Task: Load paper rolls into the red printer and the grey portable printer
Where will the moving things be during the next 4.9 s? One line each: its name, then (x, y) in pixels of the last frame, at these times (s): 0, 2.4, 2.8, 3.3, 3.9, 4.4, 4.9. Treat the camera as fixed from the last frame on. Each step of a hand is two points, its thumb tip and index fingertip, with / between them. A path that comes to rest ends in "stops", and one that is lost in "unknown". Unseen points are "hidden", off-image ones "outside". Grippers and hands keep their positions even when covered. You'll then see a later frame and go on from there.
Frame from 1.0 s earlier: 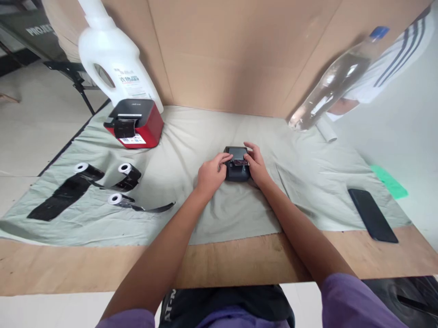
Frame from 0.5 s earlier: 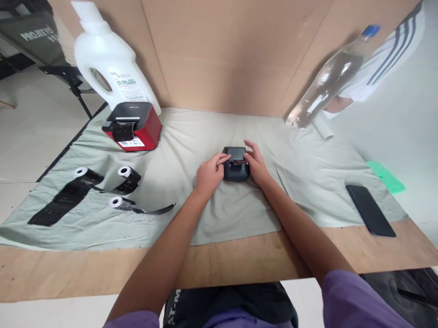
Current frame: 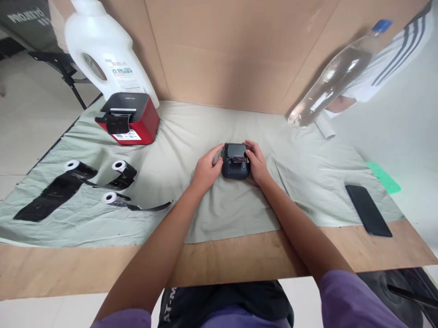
grey portable printer: (235, 161) hidden (317, 136) (319, 136) stops
red printer with black lid: (130, 119) (130, 119) (130, 119) (130, 119) (128, 117) (160, 123) (239, 145)
left hand: (220, 158)/(224, 144) (227, 164)/(230, 155) (227, 164)/(231, 155) (225, 162)/(231, 151) (84, 103)/(86, 104) (135, 119)/(144, 120) (225, 150)/(216, 131)

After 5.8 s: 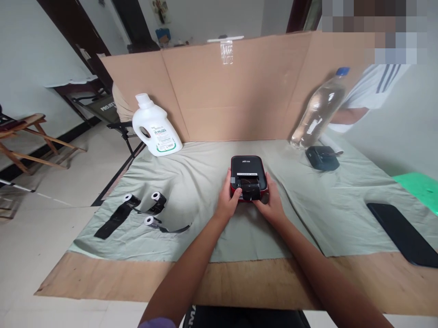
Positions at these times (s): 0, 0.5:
left hand: (238, 187)/(228, 169) (236, 186)/(236, 174)

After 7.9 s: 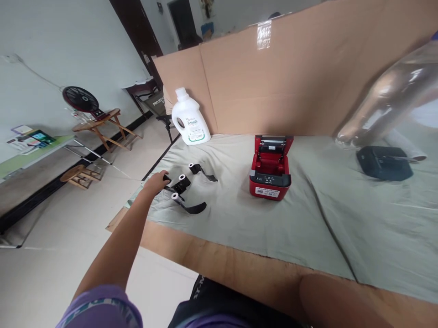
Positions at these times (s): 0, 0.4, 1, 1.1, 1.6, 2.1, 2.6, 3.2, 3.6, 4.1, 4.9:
black paper roll with long tail: (165, 179) (193, 142) (230, 139) (228, 137) (222, 127) (215, 138) (236, 158) (265, 169) (266, 171) (268, 172) (268, 175)
left hand: (169, 180)/(168, 173) (195, 141)/(190, 132) (235, 138)/(230, 127) (233, 138)/(228, 127) (218, 129)/(226, 119) (210, 129)/(220, 125) (238, 135)/(242, 149) (260, 165)/(257, 160) (259, 180)/(264, 165) (265, 182)/(271, 176) (263, 186)/(266, 194)

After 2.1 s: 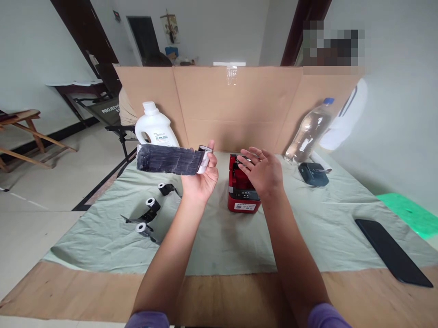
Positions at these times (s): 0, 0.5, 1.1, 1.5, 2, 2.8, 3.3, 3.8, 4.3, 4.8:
black paper roll with long tail: (201, 159) (221, 177) (242, 185) (242, 186) (245, 187) stops
left hand: (192, 148)/(204, 145) (223, 156)/(224, 168) (239, 181)/(234, 176) (239, 196)/(240, 181) (244, 196)/(247, 191) (243, 201)/(246, 209) (230, 182)/(233, 168) (233, 186)/(231, 170) (228, 175)/(232, 180) (233, 168)/(229, 159)
right hand: (260, 148)/(252, 149) (231, 167)/(232, 167) (244, 181)/(245, 178) (245, 181)/(246, 178) (253, 175)/(256, 177) (260, 170)/(258, 168) (257, 185)/(253, 178) (257, 187)/(251, 178) (260, 176)/(251, 179) (263, 168)/(260, 159)

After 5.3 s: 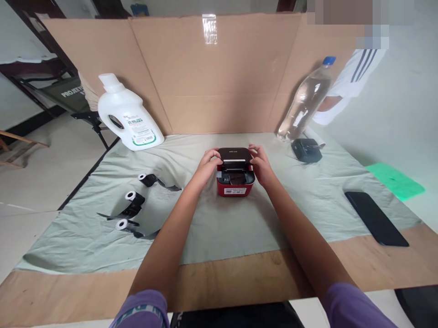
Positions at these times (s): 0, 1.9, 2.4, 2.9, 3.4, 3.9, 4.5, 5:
grey portable printer: (307, 150) (307, 150) (305, 148) (304, 154) (229, 175) (226, 180) stops
red printer with black lid: (235, 173) (142, 154) stops
left hand: (221, 161)/(220, 158) (117, 150)/(120, 149) (244, 257)/(255, 236) (261, 253)/(269, 229) (258, 258)/(266, 233) stops

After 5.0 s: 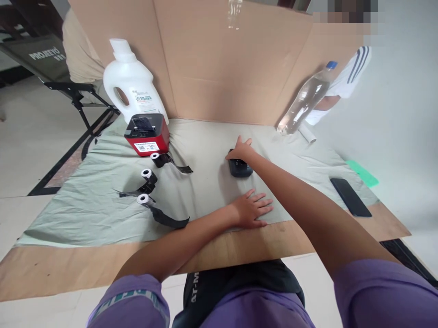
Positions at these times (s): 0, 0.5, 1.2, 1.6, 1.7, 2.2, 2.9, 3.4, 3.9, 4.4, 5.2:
black paper roll with white core: (159, 159) (159, 159) (159, 159) (159, 159) (159, 159) (159, 159) (159, 159) (159, 159) (181, 145) (244, 148) (235, 158)
thin black paper roll: hidden hidden hidden (241, 156) (241, 156) (240, 156) (164, 160) (161, 182) stops
right hand: (225, 159)/(238, 136) (225, 160)/(239, 137) (237, 141)/(233, 141) (242, 142)/(242, 141) (242, 148)/(241, 148) (244, 159)/(239, 155) (166, 163)/(160, 160) (154, 169)/(153, 163) (179, 145)/(176, 141) (251, 147)/(247, 143) (245, 151)/(239, 150)

